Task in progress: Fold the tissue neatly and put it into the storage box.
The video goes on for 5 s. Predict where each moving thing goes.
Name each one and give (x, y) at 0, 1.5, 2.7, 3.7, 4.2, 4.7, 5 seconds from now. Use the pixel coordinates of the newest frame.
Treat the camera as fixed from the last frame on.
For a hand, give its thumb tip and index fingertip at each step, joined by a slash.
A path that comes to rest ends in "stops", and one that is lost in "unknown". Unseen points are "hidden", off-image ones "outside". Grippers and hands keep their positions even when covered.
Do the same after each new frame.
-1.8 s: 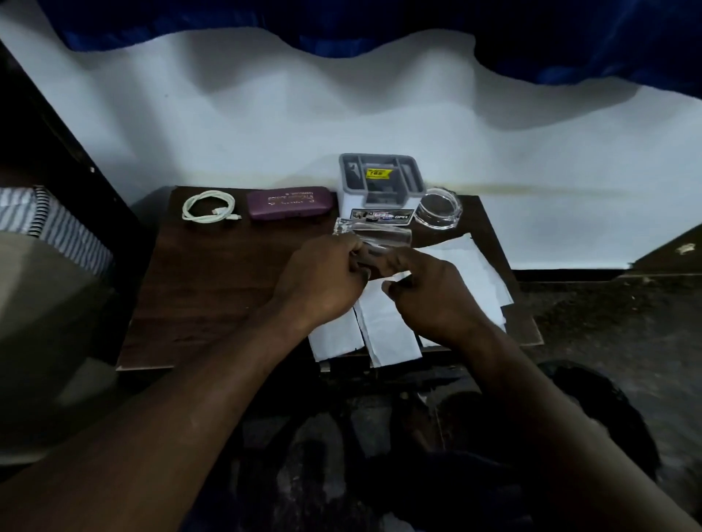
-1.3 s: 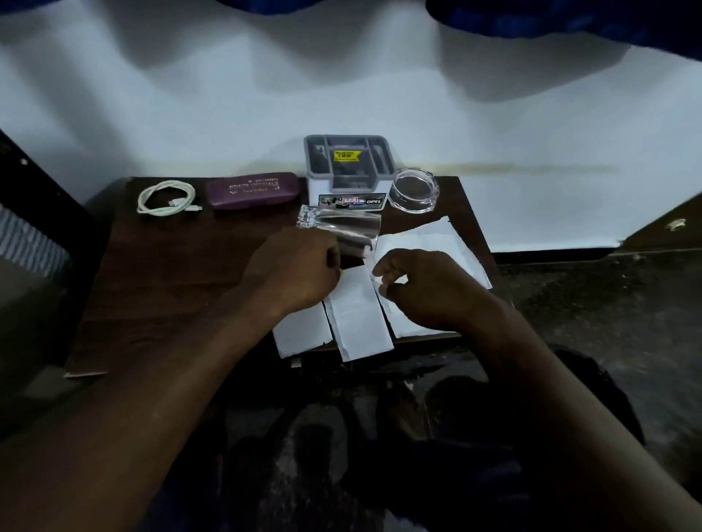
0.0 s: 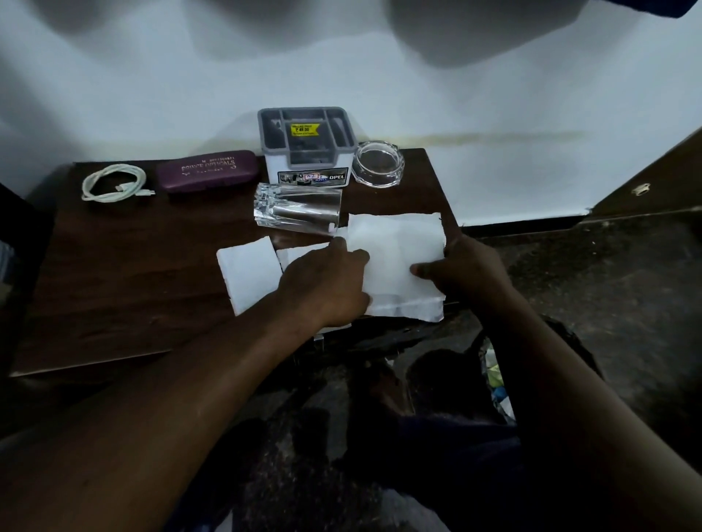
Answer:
stack of white tissues: (395, 263) (411, 213) (408, 214) (393, 201) (399, 206) (399, 209) (404, 214)
left hand: (370, 295)/(364, 257) (384, 182)/(392, 195) (381, 188)/(378, 186) (368, 194)/(364, 188) (378, 197)/(370, 192) (373, 192)/(364, 187) (380, 201)/(370, 189)
right hand: (411, 267)/(438, 259) (428, 225)/(428, 203) (412, 218)/(422, 206) (435, 216)/(431, 210) (443, 210)/(423, 209) (465, 158)/(418, 183) (413, 223)/(422, 209)

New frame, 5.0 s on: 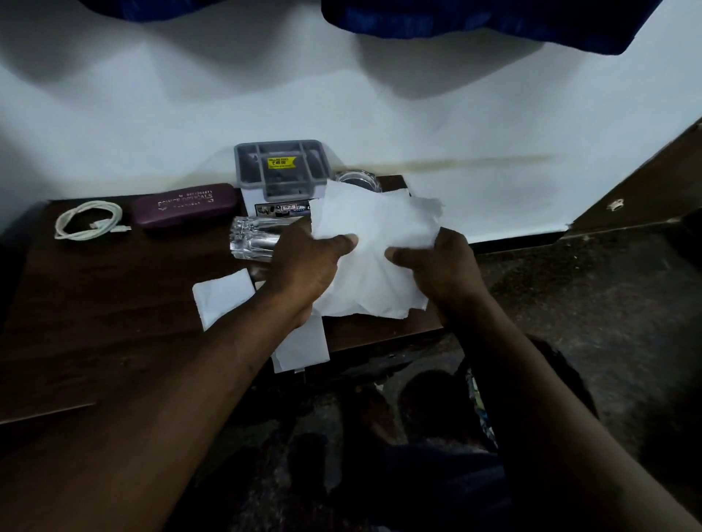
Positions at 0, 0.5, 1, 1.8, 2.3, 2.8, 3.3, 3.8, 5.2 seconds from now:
stack of white tissues: (373, 248) (378, 241) (376, 246) (372, 235) (366, 237) (371, 240) (372, 238) (374, 241) (354, 235)
left hand: (353, 233)/(344, 220) (367, 237)/(352, 217) (363, 247)/(353, 227) (348, 221)/(348, 221) (309, 192)/(327, 205) (311, 209)/(322, 207) (315, 221)/(318, 207) (333, 213)/(341, 212) (305, 215)/(322, 213)
right hand: (388, 253)/(397, 237) (381, 247)/(397, 225) (376, 260)/(394, 246) (399, 215)/(395, 224) (385, 224)/(389, 225) (385, 243)/(392, 228) (389, 240)/(396, 224) (392, 240)/(393, 227) (383, 247)/(380, 232)

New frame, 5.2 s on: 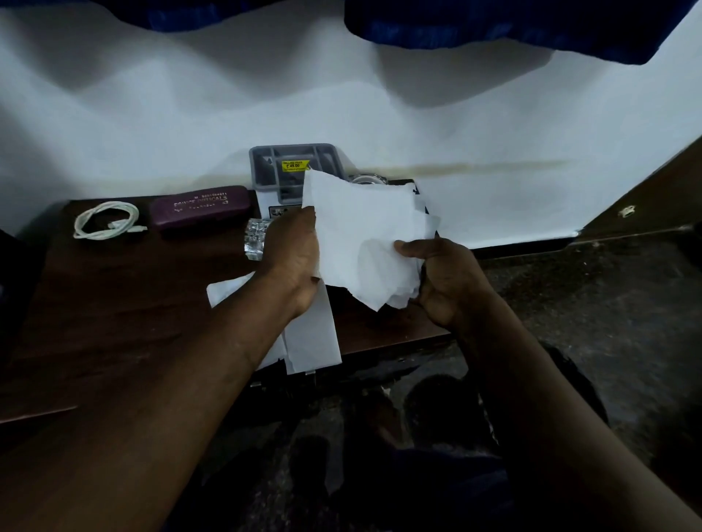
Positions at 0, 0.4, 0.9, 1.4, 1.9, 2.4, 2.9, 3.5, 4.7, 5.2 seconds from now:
stack of white tissues: (367, 238) (376, 243) (386, 224) (388, 243) (388, 238) (387, 243) (379, 245) (376, 251) (242, 246) (125, 264)
left hand: (320, 218)/(336, 216) (329, 184)/(343, 203) (360, 216)/(351, 194) (368, 237)/(350, 223) (371, 236)/(356, 220) (375, 237)/(359, 219) (364, 217)/(361, 217) (368, 244)/(357, 226) (223, 232)/(221, 224) (113, 260)/(106, 248)
right hand: (396, 251)/(392, 236) (391, 249)/(397, 236) (409, 226)/(413, 214) (395, 250)/(405, 238) (394, 245)/(406, 241) (391, 245)/(404, 239) (395, 232)/(400, 221) (388, 234)/(390, 232) (253, 248)/(255, 224) (140, 258)/(147, 235)

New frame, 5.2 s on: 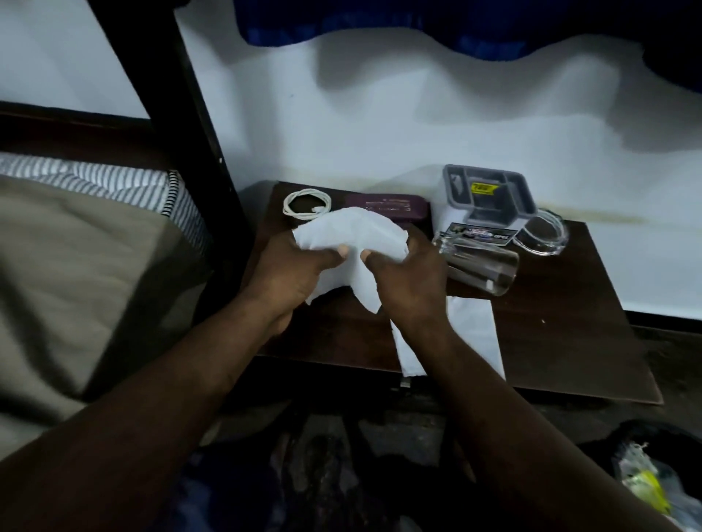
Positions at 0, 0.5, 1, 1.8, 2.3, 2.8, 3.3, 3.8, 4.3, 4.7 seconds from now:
stack of white tissues: (352, 250) (357, 235) (357, 243) (379, 238) (399, 244) (380, 224) (358, 246) (348, 251) (353, 270) (358, 290)
folded white tissue: (409, 351) (409, 351) (409, 351) (409, 351) (409, 351) (409, 351) (410, 326) (421, 323) (424, 238) (397, 270)
left hand: (346, 245)/(341, 233) (355, 232)/(346, 211) (350, 239)/(335, 214) (362, 224)/(365, 218) (393, 245)/(394, 239) (373, 239)/(370, 224) (348, 246)/(346, 235) (332, 235)/(331, 238) (343, 260)/(342, 259) (364, 245)/(370, 258)
right hand: (366, 249)/(376, 230) (368, 239)/(380, 221) (364, 251)/(374, 240) (396, 238)/(399, 221) (412, 248)/(417, 233) (432, 239)/(440, 237) (384, 340)/(417, 312) (412, 311)/(419, 310) (428, 249)/(431, 231) (382, 278)/(394, 264)

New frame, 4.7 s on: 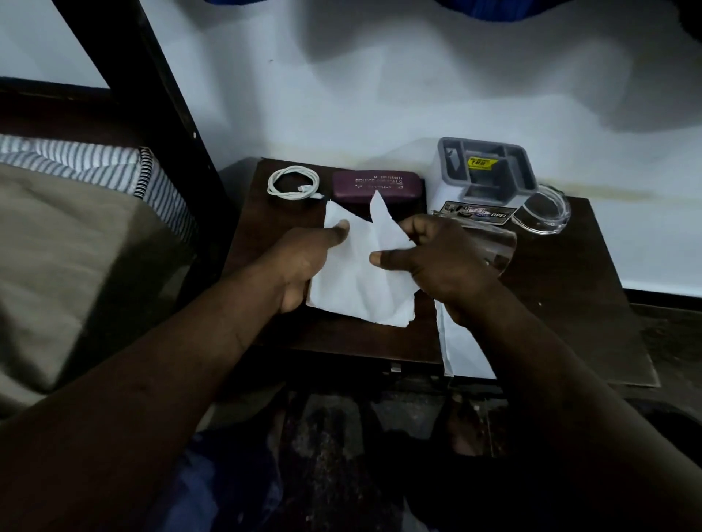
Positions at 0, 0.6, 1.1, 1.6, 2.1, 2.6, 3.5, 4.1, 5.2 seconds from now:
stack of white tissues: (346, 274) (340, 277) (348, 274) (356, 274) (367, 268) (370, 274) (364, 272) (364, 283) (365, 276)
folded white tissue: (386, 252) (379, 246) (360, 258) (361, 268) (369, 266) (373, 273) hidden hidden hidden
folded white tissue: (463, 346) (463, 346) (463, 346) (463, 346) (463, 346) (464, 333) (434, 277) (366, 257) (360, 271)
left hand: (351, 226)/(358, 240) (307, 198)/(347, 228) (318, 202)/(348, 228) (340, 210)/(353, 235) (343, 251)/(344, 248) (359, 271)/(348, 261) (343, 265)/(341, 253) (338, 213)/(328, 222) (338, 257)/(327, 259)
right hand: (369, 262)/(382, 246) (397, 224)/(381, 215) (366, 265)/(370, 257) (375, 266)/(394, 247) (389, 267)/(395, 254) (430, 280)/(460, 291) (432, 242)/(438, 242) (384, 229)/(385, 232) (384, 252)/(400, 240)

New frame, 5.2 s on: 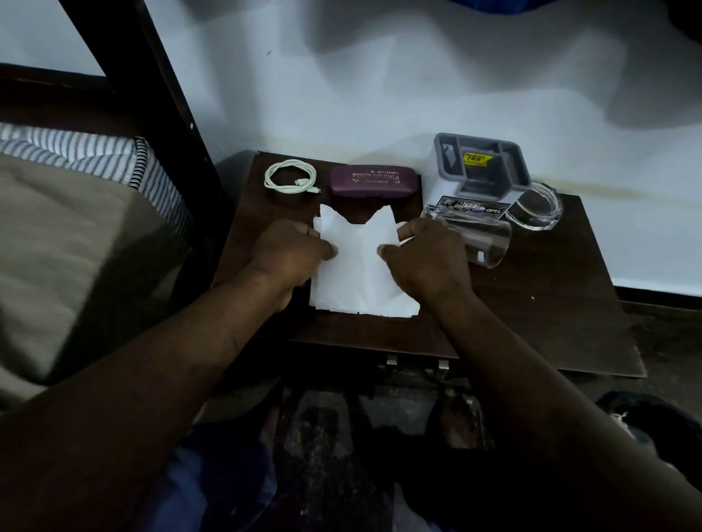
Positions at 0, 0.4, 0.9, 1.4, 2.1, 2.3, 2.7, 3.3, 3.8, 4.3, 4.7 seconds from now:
stack of white tissues: (362, 269) (362, 268) (368, 258) (396, 225) (377, 201) (371, 208) (377, 200) (378, 217) (400, 197) (399, 198) (388, 205)
left hand: (335, 250)/(324, 252) (334, 257)/(316, 230) (360, 246)/(357, 241) (367, 203)/(388, 197) (353, 182)/(354, 175) (356, 208)/(353, 183) (358, 201)/(347, 178) (358, 224)/(341, 219) (383, 197)/(378, 187) (380, 156)/(400, 196) (378, 183)/(388, 186)
right hand: (381, 245)/(396, 234) (390, 266)/(410, 249) (381, 274)/(408, 258) (433, 191)/(402, 191) (405, 197)/(407, 194) (389, 200)/(397, 193) (393, 198)/(406, 191) (392, 237)/(407, 218) (422, 205)/(435, 191) (402, 218)/(412, 193) (418, 201)/(424, 190)

